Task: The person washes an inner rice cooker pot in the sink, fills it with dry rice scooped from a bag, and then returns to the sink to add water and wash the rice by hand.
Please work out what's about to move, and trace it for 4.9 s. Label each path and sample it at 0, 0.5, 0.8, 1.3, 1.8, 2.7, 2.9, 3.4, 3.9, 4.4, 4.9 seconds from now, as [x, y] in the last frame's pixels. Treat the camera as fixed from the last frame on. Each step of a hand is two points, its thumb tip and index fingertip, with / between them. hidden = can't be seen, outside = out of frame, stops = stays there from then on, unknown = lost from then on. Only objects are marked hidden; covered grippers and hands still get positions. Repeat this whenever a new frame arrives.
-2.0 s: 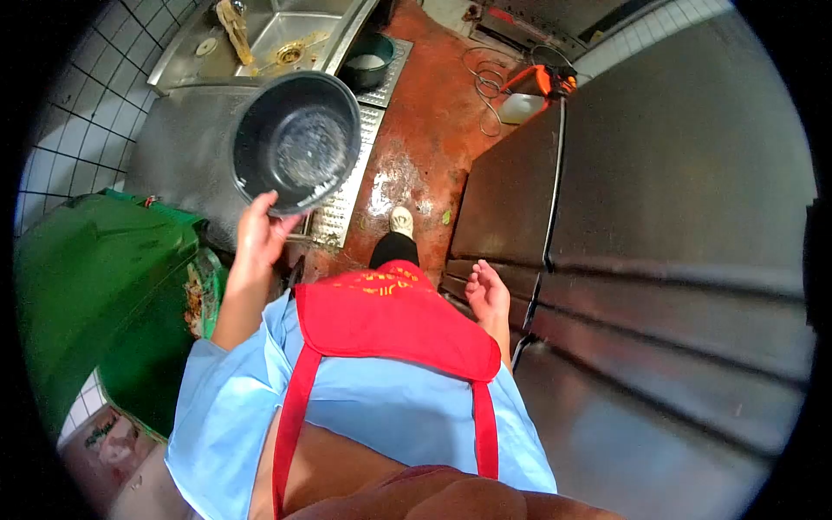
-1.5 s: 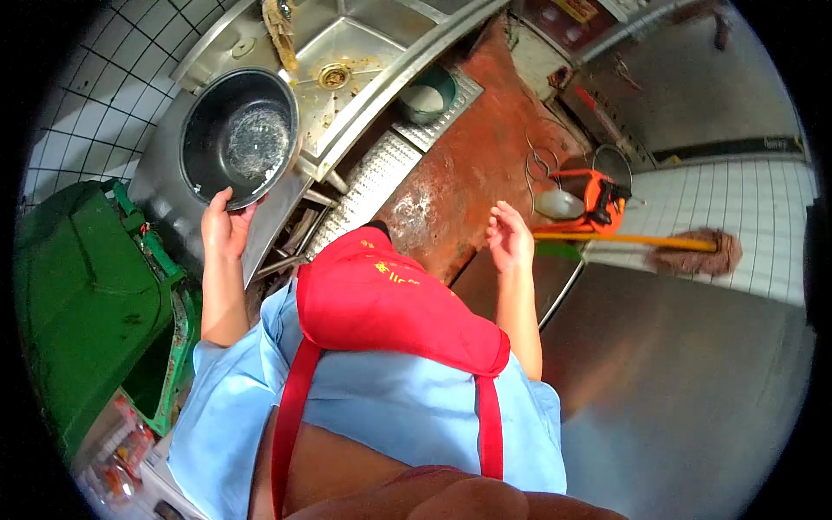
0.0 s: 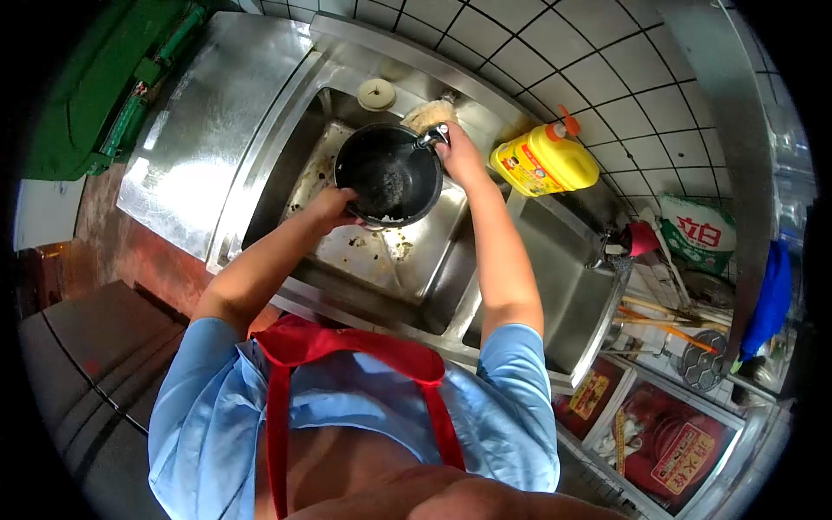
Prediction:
black and gold inner rice cooker pot: [389, 174] [395, 178] [393, 174] [386, 172] [383, 175] [381, 177] [387, 183] [388, 186] [386, 184] [366, 179] [357, 176]
left hand: [355, 195]/[360, 192] [364, 197]/[344, 179] [359, 193]/[337, 172] [355, 195]/[331, 176] [350, 195]/[325, 174] [351, 197]/[338, 184] [355, 203]/[348, 191] [354, 207]/[350, 193] [355, 203]/[343, 193] [337, 200]/[316, 184] [325, 198]/[302, 177]
right hand: [439, 143]/[445, 125] [393, 183]/[401, 170] [394, 189]/[399, 184] [376, 218]/[382, 215] [383, 223]/[380, 217] [374, 199]/[373, 182] [364, 192]/[363, 181] [346, 186]/[346, 179] [381, 203]/[381, 185] [341, 212]/[338, 207] [347, 238]/[347, 218]

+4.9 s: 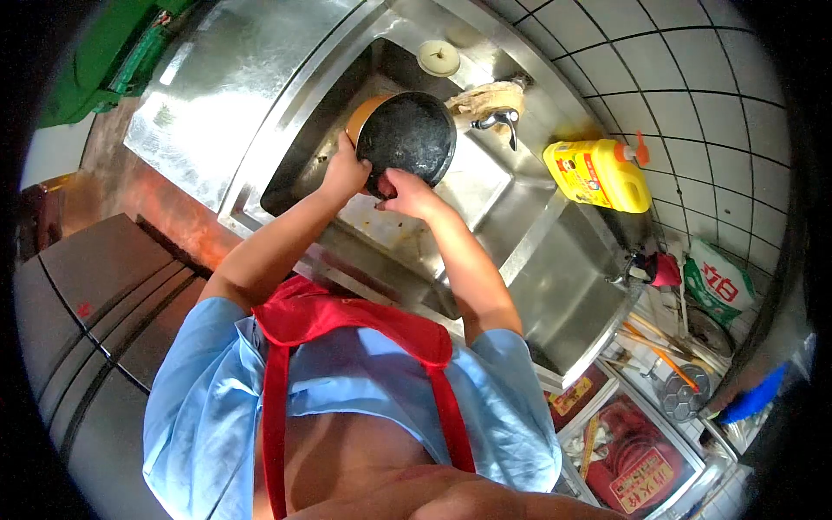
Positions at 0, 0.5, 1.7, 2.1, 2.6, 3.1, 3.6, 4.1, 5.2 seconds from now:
black and gold inner rice cooker pot: [403, 143] [390, 137] [400, 113] [398, 134] [433, 157] [445, 162] [457, 175] [452, 169] [427, 172]
left hand: [364, 161]/[340, 133] [357, 158]/[336, 135] [340, 140]/[346, 97] [356, 153]/[337, 118] [394, 172]/[383, 147] [406, 185]/[410, 179] [422, 148]/[410, 142] [412, 147]/[404, 139] [432, 208]/[428, 197]
right hand: [381, 209]/[385, 186] [391, 202]/[394, 193] [348, 140]/[358, 111] [392, 173]/[393, 159] [401, 175]/[400, 168] [453, 201]/[459, 192] [462, 217]/[492, 206] [458, 212]/[490, 199] [446, 212]/[469, 192]

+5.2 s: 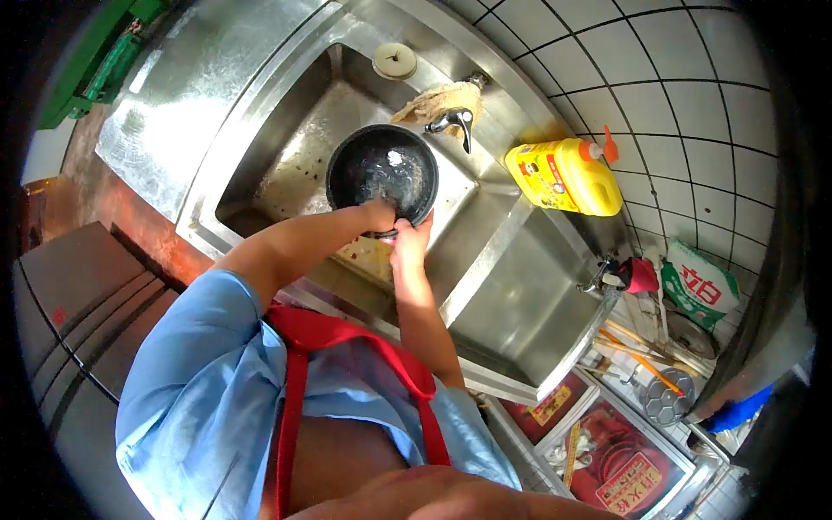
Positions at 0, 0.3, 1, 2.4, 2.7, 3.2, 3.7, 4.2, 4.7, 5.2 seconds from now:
black and gold inner rice cooker pot: [382, 179] [379, 184] [369, 166] [294, 99] [207, 116] [90, 262] [106, 342] [73, 289] [38, 238] hidden
left hand: [389, 217]/[386, 206] [352, 179]/[366, 164] [325, 161]/[322, 135] [212, 123]/[162, 88] [171, 189]/[161, 168] [110, 306]/[109, 292] [121, 366]/[122, 357] [81, 313]/[83, 306] [41, 255]/[42, 249] unknown
right hand: [401, 221]/[426, 200] [397, 227]/[418, 205] [387, 208]/[388, 195] [472, 134]/[459, 138] [453, 114]/[472, 115] [461, 99]/[457, 117] [445, 115]/[458, 126] [249, 135]/[268, 145] [35, 194]/[44, 188] unknown

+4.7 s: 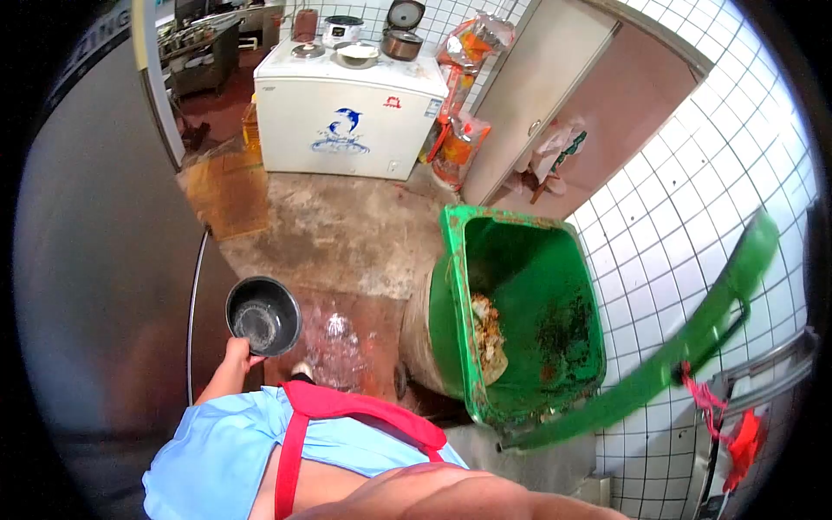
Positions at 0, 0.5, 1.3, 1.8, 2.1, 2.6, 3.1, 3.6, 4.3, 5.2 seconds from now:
black and gold inner rice cooker pot: [264, 316] [323, 200] [334, 124] [401, 84] [414, 74] [419, 69] [417, 70] [415, 69] [414, 69] [424, 59]
left hand: [253, 339]/[256, 330] [306, 203]/[311, 206] [329, 125]/[330, 132] [394, 82]/[395, 85] [413, 74]/[414, 78] [419, 68]/[420, 71] [418, 67]/[418, 71] [417, 64]/[417, 69] [416, 66]/[417, 70] [471, 55]/[467, 48]
right hand: [384, 396]/[385, 393] [406, 333]/[408, 343] [464, 160]/[471, 163] [483, 142]/[487, 147] [506, 111]/[507, 110] [504, 37]/[502, 35] [484, 35]/[482, 36] [481, 40]/[478, 40] [470, 43]/[468, 44] [462, 48]/[459, 48]

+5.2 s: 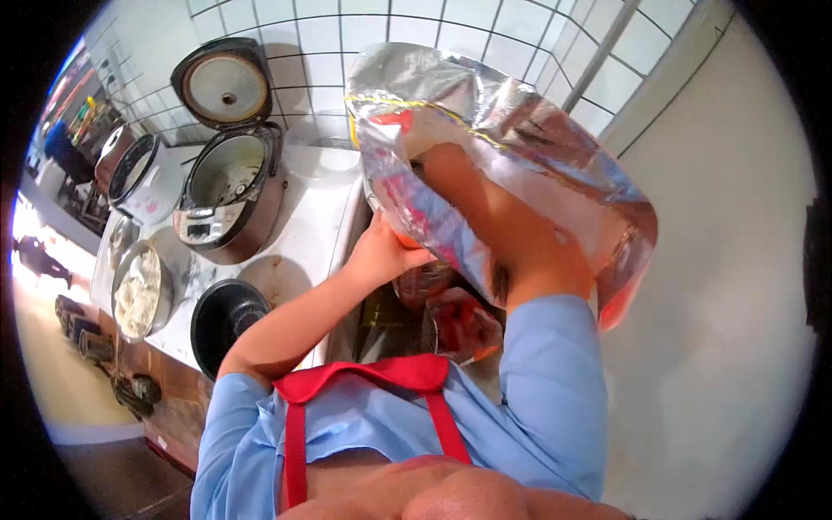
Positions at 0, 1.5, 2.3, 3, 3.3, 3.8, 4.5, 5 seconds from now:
orange and silver foil rice bag: [494, 175] [493, 240] [497, 222] [474, 244] [410, 339] [476, 297] [496, 251] [503, 229]
stainless steel scooping bowl: hidden hidden hidden [507, 229] [516, 260] [516, 257] [541, 342] [508, 435]
left hand: [417, 256]/[407, 213] [399, 299]/[407, 290] [399, 306]/[398, 293] [390, 319]/[379, 291] [388, 368]/[414, 359] [391, 381]/[419, 376] [390, 387]/[409, 376] [379, 386]/[400, 373]
right hand: [430, 160]/[427, 155] [387, 179]/[381, 175] [408, 207]/[400, 202] [502, 255]/[499, 246] [512, 287]/[512, 268] [538, 300]/[530, 280] [571, 392]/[553, 372] [543, 482]/[532, 457]

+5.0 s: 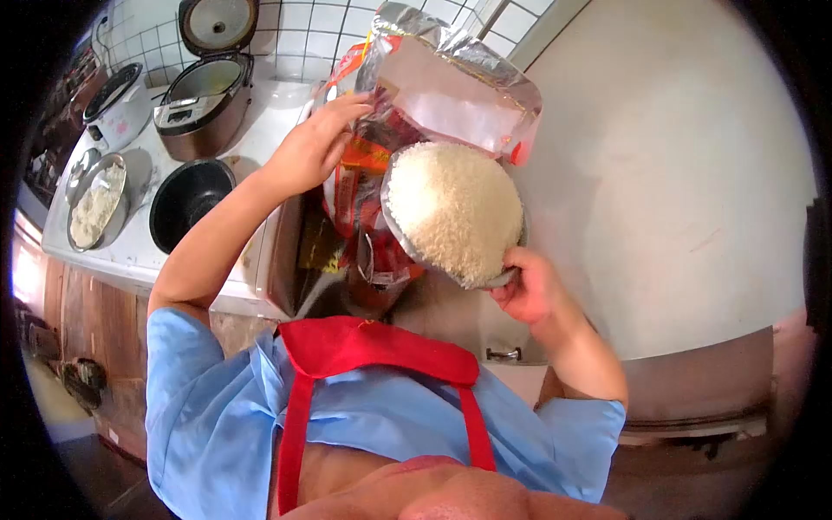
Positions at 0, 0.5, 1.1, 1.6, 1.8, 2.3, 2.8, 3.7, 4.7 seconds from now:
stainless steel scooping bowl: [454, 213] [314, 223] [199, 183] [198, 185] [198, 184] [201, 186] [195, 188] [212, 158] [230, 149]
left hand: [348, 134]/[367, 110] [217, 131]/[268, 144] [145, 140]/[177, 145] [157, 155]/[178, 151] [156, 156]/[178, 151] [156, 160]/[173, 149] [170, 177]/[166, 152] [175, 201]/[182, 188] [175, 214]/[186, 197]
right hand: [500, 258]/[482, 248] [367, 252]/[348, 240] [226, 195]/[217, 189] [220, 193]/[221, 187] [220, 195]/[220, 188] [222, 197]/[225, 187] [221, 193]/[229, 169] [230, 177]/[240, 153] [241, 185]/[245, 172]

